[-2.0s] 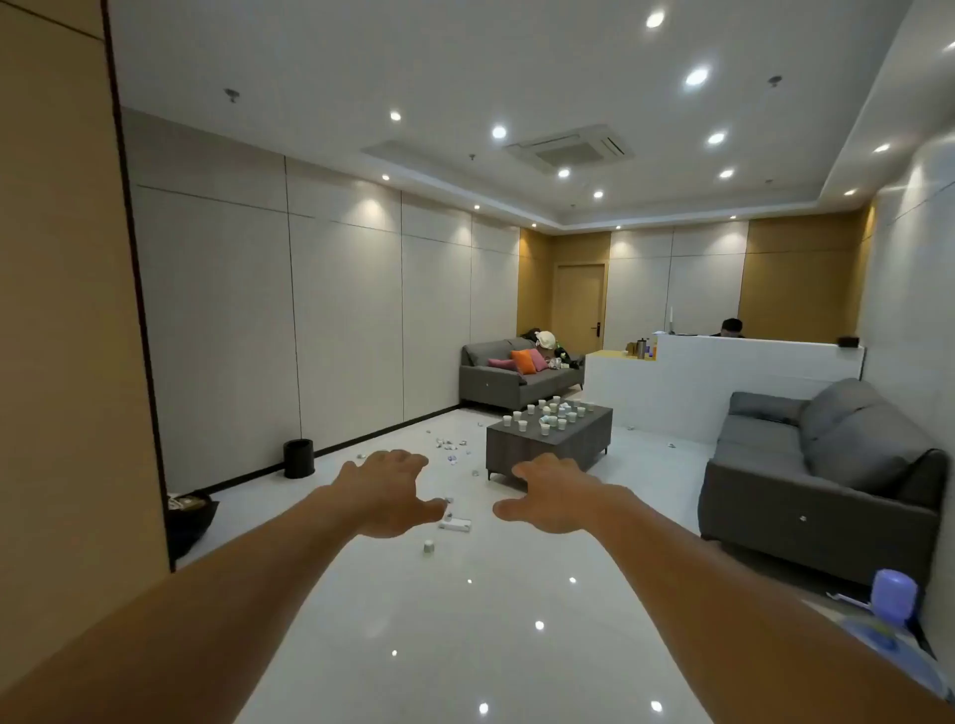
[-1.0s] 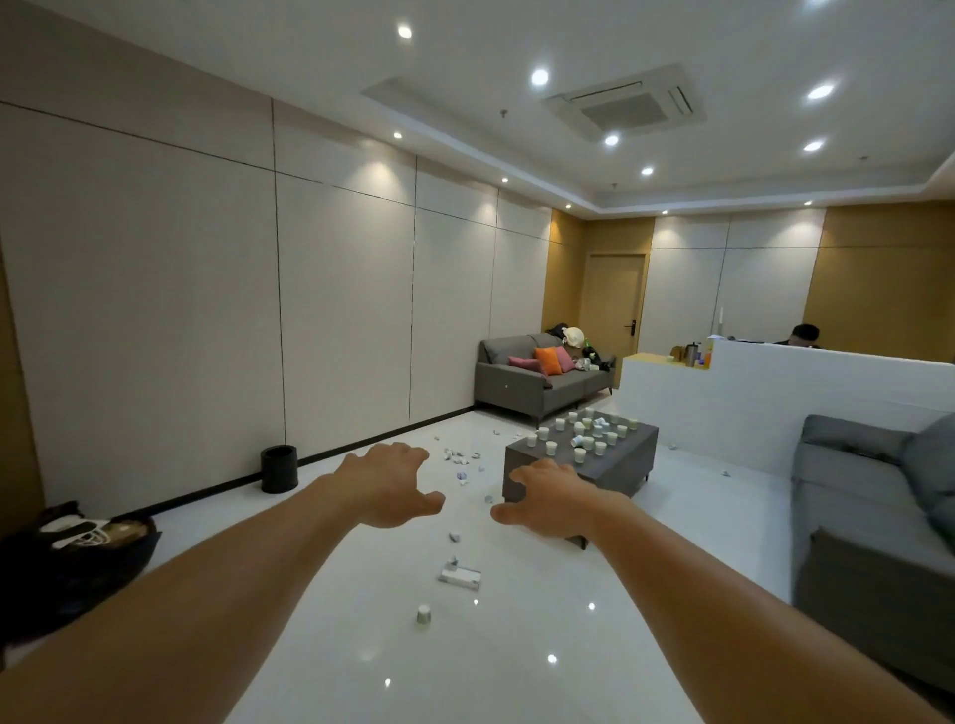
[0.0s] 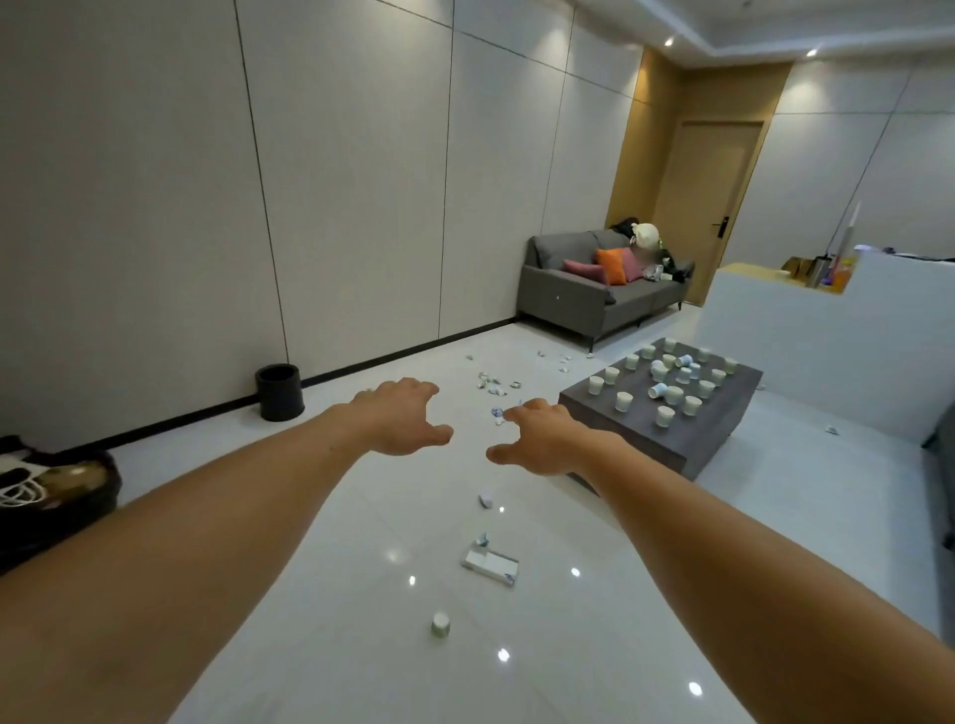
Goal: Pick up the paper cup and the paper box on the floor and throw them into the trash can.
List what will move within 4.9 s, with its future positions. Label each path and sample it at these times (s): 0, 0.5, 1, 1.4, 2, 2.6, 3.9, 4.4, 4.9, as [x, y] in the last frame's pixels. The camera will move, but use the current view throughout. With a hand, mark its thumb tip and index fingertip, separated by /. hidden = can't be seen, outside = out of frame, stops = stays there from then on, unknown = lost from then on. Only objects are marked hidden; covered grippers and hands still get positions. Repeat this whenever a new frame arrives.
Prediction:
green and white paper cup: [440, 624] [440, 624] [440, 624] [440, 624] [440, 624] [461, 569] [381, 414] [334, 336] [301, 316]
white paper box: [491, 564] [491, 564] [491, 564] [491, 564] [491, 564] [491, 564] [408, 402] [356, 322] [324, 295]
left hand: [452, 429]/[434, 382] [449, 373]/[439, 351] [462, 406]/[449, 397] [453, 499]/[444, 493] [433, 600]/[429, 592] [463, 565]/[459, 552] [384, 411]/[376, 398] [339, 336]/[329, 322] [307, 312]/[293, 302]
right hand: [485, 451]/[506, 411] [457, 380]/[472, 360] [472, 417]/[476, 408] [458, 514]/[461, 506] [437, 634]/[435, 614] [464, 557]/[459, 569] [414, 416]/[426, 406] [363, 337]/[373, 329] [330, 312]/[338, 304]

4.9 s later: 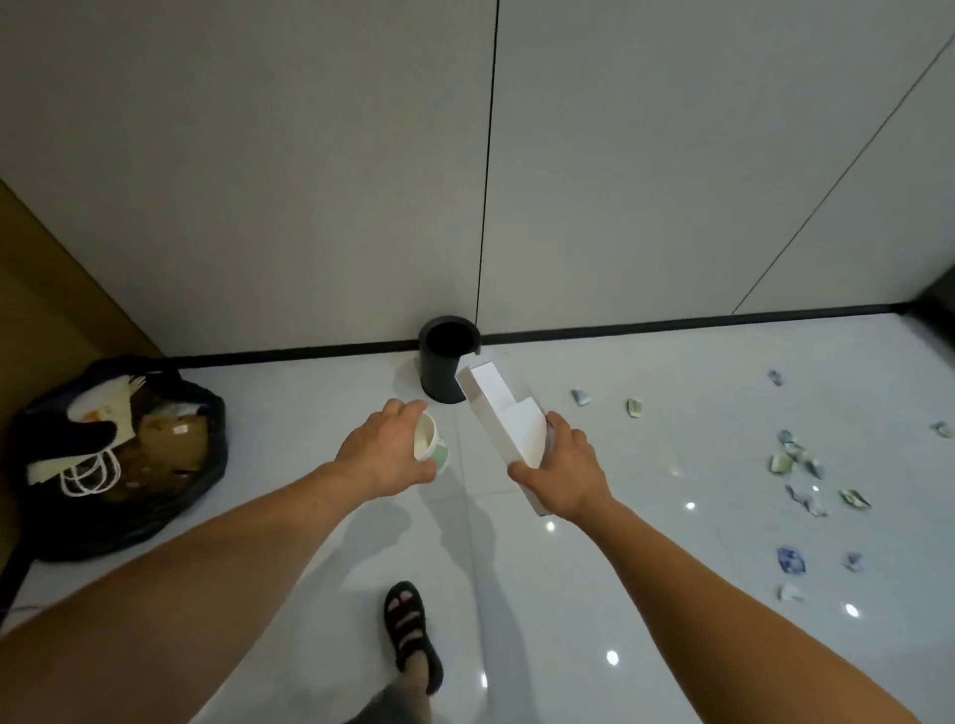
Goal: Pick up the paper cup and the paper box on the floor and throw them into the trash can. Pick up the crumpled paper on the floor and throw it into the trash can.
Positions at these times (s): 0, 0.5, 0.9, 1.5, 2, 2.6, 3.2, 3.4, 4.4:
green and white paper cup: [431, 440] [427, 292] [444, 270] [444, 339] [444, 339] hidden hidden hidden hidden
white paper box: [506, 422] [481, 282] [477, 257] [464, 316] [451, 347] stops
left hand: [438, 466]/[423, 398] [427, 291]/[422, 255] [447, 260]/[442, 239] [447, 335]/[441, 312] [439, 325]/[435, 308] [465, 285]/[465, 271] [537, 273]/[559, 260] [568, 313]/[598, 301] outside
right hand: [508, 465]/[545, 417] [473, 306]/[505, 285] [470, 265]/[493, 261] [454, 321]/[473, 318] [452, 340]/[472, 329] [480, 301]/[500, 298] [550, 302]/[586, 309] [577, 357]/[621, 372] outside

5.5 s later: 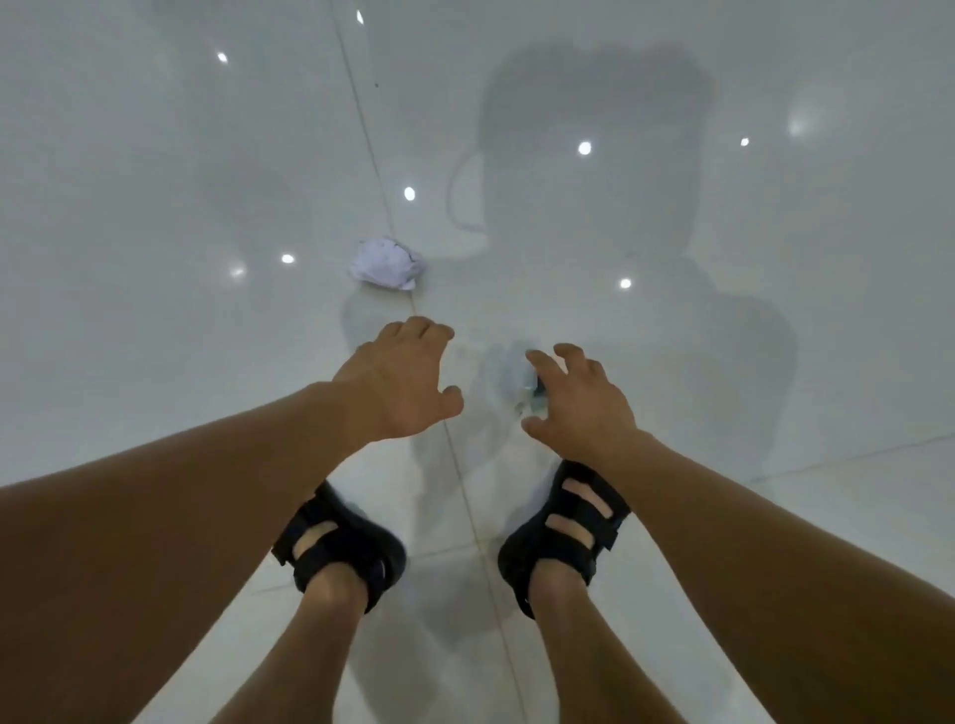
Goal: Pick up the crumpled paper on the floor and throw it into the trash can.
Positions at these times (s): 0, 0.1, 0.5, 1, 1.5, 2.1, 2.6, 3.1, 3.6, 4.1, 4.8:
crumpled blue and white paper: [533, 393] [533, 393] [485, 387] [290, 357] [207, 334] hidden hidden hidden hidden hidden outside
crumpled pale lilac paper: [385, 264] [385, 264] [385, 264] [385, 264] [304, 292] hidden hidden hidden hidden hidden outside
left hand: [461, 384]/[449, 321] [459, 390]/[448, 332] [470, 395]/[458, 334] [299, 363]/[286, 327] [219, 343]/[203, 307] unknown
right hand: [526, 412]/[533, 345] [525, 414]/[523, 358] [476, 403]/[491, 362] [373, 331]/[349, 238] [305, 310]/[283, 256] unknown

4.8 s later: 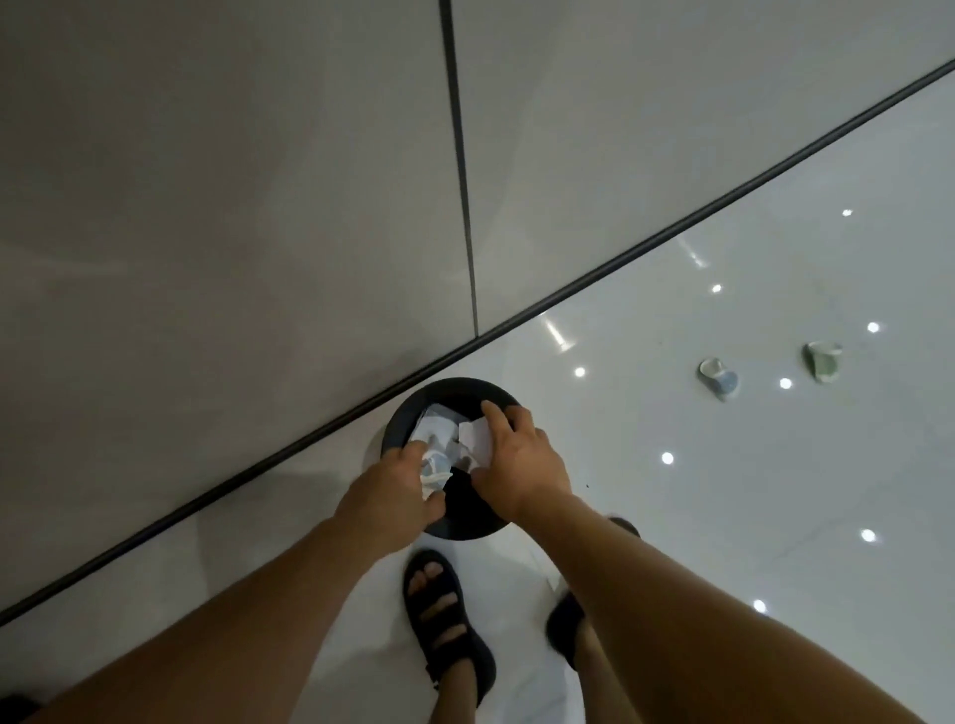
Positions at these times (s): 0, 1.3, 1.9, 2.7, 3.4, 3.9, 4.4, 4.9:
crushed green paper cup: [822, 360] [822, 360] [822, 360] [809, 358] [697, 385] [701, 362] [766, 344] [538, 478]
crushed blue paper cup: [718, 378] [718, 378] [718, 378] [718, 378] [718, 378] [745, 375] [820, 327] [628, 402]
left hand: [444, 495]/[428, 445] outside [951, 350]/[908, 304] [801, 367]/[767, 340] [721, 388]/[692, 372] [725, 363]/[694, 344] [808, 340]/[747, 310] [572, 461]/[516, 455]
right hand: [472, 470]/[486, 398] outside outside [809, 369]/[821, 348] [727, 390]/[728, 345] [755, 388]/[743, 366] [840, 337]/[805, 306] [644, 415]/[608, 378]

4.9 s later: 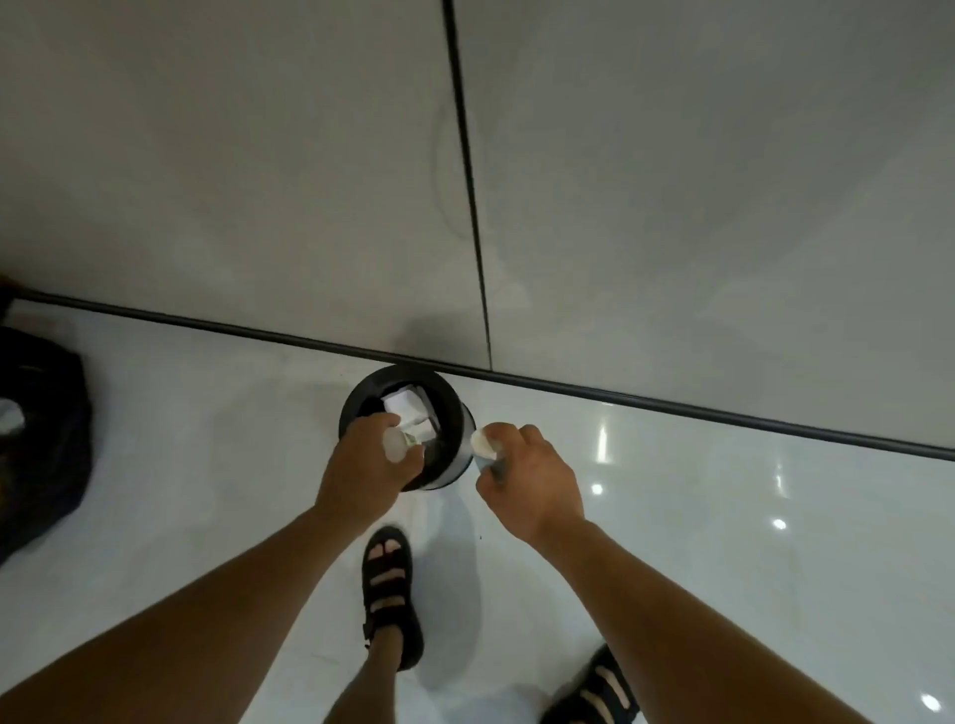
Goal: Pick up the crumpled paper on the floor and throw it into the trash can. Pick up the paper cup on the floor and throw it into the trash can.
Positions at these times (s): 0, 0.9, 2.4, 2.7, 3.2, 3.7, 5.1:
left hand: [420, 449]/[399, 423] [411, 422]/[404, 375] unknown
right hand: [484, 463]/[487, 427] [457, 482]/[488, 447] unknown

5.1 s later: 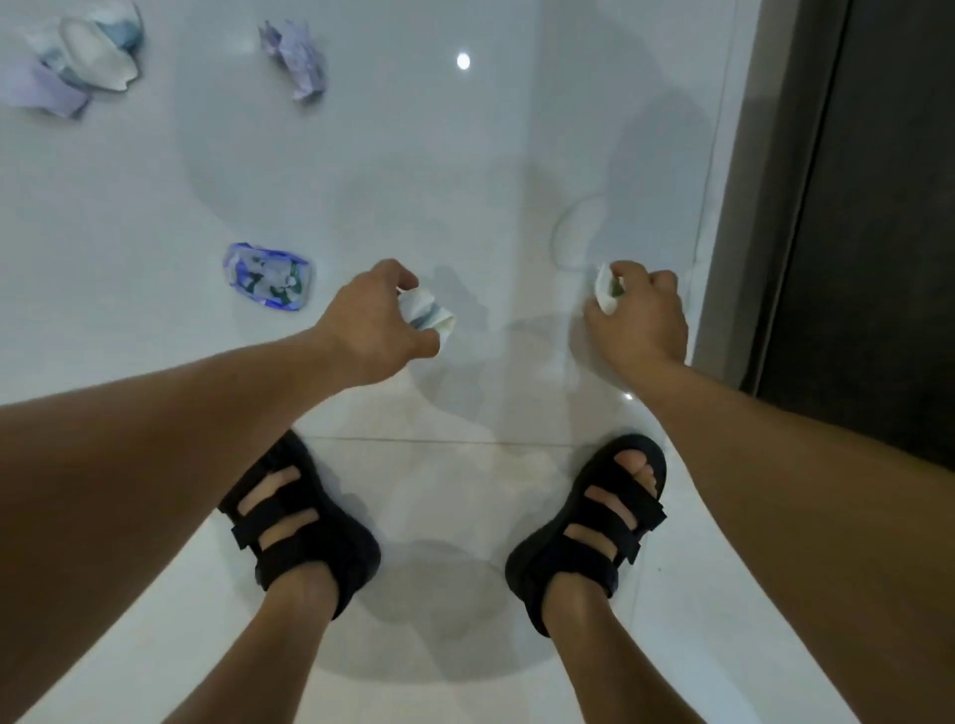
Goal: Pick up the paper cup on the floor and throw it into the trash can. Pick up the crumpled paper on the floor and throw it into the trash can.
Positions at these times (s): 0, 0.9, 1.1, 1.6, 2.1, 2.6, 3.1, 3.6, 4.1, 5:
crumpled white paper with blue print: [427, 315] hidden hidden hidden hidden hidden hidden outside hidden hidden
crumpled white paper with green print: [607, 288] hidden hidden hidden hidden hidden hidden outside hidden hidden

